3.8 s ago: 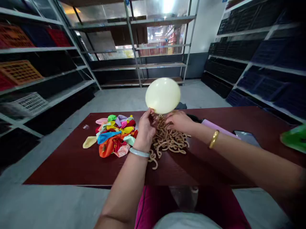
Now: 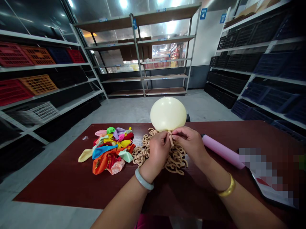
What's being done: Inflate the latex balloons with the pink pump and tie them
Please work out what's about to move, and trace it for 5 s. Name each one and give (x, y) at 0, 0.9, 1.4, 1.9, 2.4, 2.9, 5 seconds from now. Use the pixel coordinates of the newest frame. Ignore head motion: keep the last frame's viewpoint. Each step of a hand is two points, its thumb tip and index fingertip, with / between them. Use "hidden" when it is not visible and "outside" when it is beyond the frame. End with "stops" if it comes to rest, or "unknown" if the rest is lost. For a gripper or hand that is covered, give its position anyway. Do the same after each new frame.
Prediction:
pale yellow inflated balloon: (168, 114) (170, 112) (172, 112) (168, 112) (167, 110) (163, 120) hidden
mint green balloon: (126, 156) (126, 156) (126, 156) (126, 156) (126, 156) (126, 156) (140, 135)
short tan cord piece: (171, 138) (172, 136) (170, 138) (171, 139) (174, 139) (183, 141) hidden
left hand: (171, 135)/(173, 139) (171, 133)/(173, 137) (171, 134)/(174, 137) (170, 136)/(172, 139) (171, 134)/(172, 138) (182, 140)/(181, 150) (171, 147)/(175, 150)
right hand: (173, 136)/(173, 134) (177, 133)/(176, 132) (175, 135)/(174, 137) (175, 135)/(172, 131) (176, 132)/(176, 133) (183, 125)/(183, 129) (140, 123)/(141, 127)

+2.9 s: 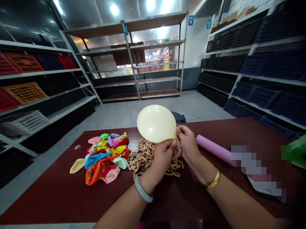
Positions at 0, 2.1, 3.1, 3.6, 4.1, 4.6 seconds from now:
mint green balloon: (121, 163) (128, 141) (163, 141) (144, 130) (137, 128) (142, 128)
pink hand pump: (213, 148) (213, 148) (213, 148) (199, 139) (178, 143) (182, 144)
left hand: (176, 142)/(176, 152) (164, 150)/(168, 152) (169, 139)/(175, 143) (146, 128)/(151, 125) (142, 126)/(144, 123) (149, 127)/(148, 123)
right hand: (176, 127)/(176, 131) (134, 128)/(134, 132) (182, 124)/(181, 126) (195, 141)/(196, 133) (169, 146)/(174, 136) (172, 146)/(175, 137)

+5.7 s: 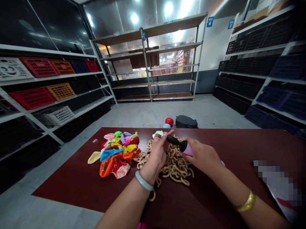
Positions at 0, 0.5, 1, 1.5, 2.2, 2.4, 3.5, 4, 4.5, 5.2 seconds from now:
mint green balloon: (158, 134) (158, 131) (160, 132) (156, 135) (129, 134) (129, 135) (124, 130) (137, 135) (118, 136) (122, 132)
pink hand pump: (193, 151) (193, 151) (194, 150) (190, 153) (191, 151) (189, 152) (186, 158) (181, 160) (195, 153) (191, 155)
left hand: (167, 132)/(166, 134) (163, 131)/(166, 131) (169, 134)/(173, 134) (165, 132)/(166, 136) (143, 126)/(142, 137) (141, 127)/(144, 138) (138, 125)/(139, 138) (154, 129)/(155, 144) (136, 126)/(137, 139) (144, 127)/(142, 139)
right hand: (182, 152)/(186, 142) (181, 152)/(186, 142) (182, 152)/(186, 141) (179, 157)/(180, 142) (188, 152)/(185, 142) (185, 155)/(183, 144) (181, 162)/(181, 153) (173, 164)/(173, 148) (187, 155)/(186, 142) (179, 157)/(181, 147)

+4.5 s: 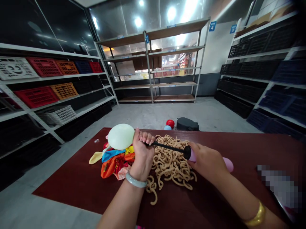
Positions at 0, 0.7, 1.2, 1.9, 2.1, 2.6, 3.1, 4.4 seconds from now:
mint green balloon: (121, 136) (125, 133) (138, 138) (111, 133) (118, 136) (141, 137) (115, 135) (134, 140)
pink hand pump: (198, 156) (194, 158) (195, 159) (195, 158) (197, 158) (191, 160) (197, 158) (194, 160)
left hand: (139, 127)/(140, 140) (147, 128)/(145, 140) (159, 133)/(161, 146) (136, 125)/(135, 138) (142, 129)/(143, 140) (164, 134)/(164, 147) (140, 127)/(140, 139) (161, 135)/(162, 147)
right hand: (189, 158)/(189, 144) (182, 160)/(184, 150) (185, 161)/(185, 149) (184, 159)/(185, 150) (186, 159)/(187, 147) (182, 161)/(183, 153) (186, 159)/(187, 148) (184, 162)/(185, 151)

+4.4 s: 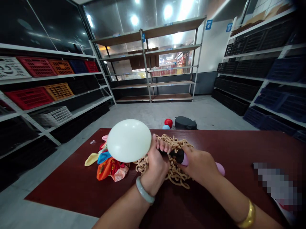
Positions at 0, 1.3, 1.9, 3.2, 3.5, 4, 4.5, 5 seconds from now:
mint green balloon: (130, 141) (138, 137) (111, 133) (116, 135) (133, 139) (101, 134) (135, 134) (114, 132)
left hand: (157, 135)/(158, 147) (162, 136)/(166, 148) (137, 127)/(136, 138) (145, 129)/(145, 140) (162, 136)/(166, 148) (133, 126)/(132, 138) (161, 135)/(166, 147) (144, 128)/(145, 141)

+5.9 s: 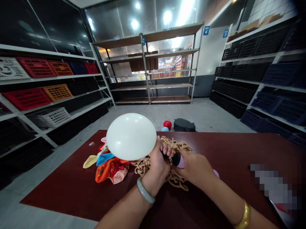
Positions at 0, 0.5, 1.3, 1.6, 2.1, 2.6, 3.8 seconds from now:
mint green balloon: (131, 136) (103, 135) (108, 135) (100, 137) (131, 139) (97, 136) (126, 137)
left hand: (159, 136)/(162, 149) (135, 128)/(136, 139) (138, 129)/(139, 141) (134, 128)/(137, 140) (163, 139)/(167, 149) (132, 127)/(134, 138) (156, 134)/(158, 144)
right hand: (177, 164)/(180, 157) (179, 163)/(182, 152) (176, 163)/(181, 156) (180, 162)/(184, 152) (179, 164)/(181, 154) (180, 163)/(184, 155) (175, 164)/(170, 148)

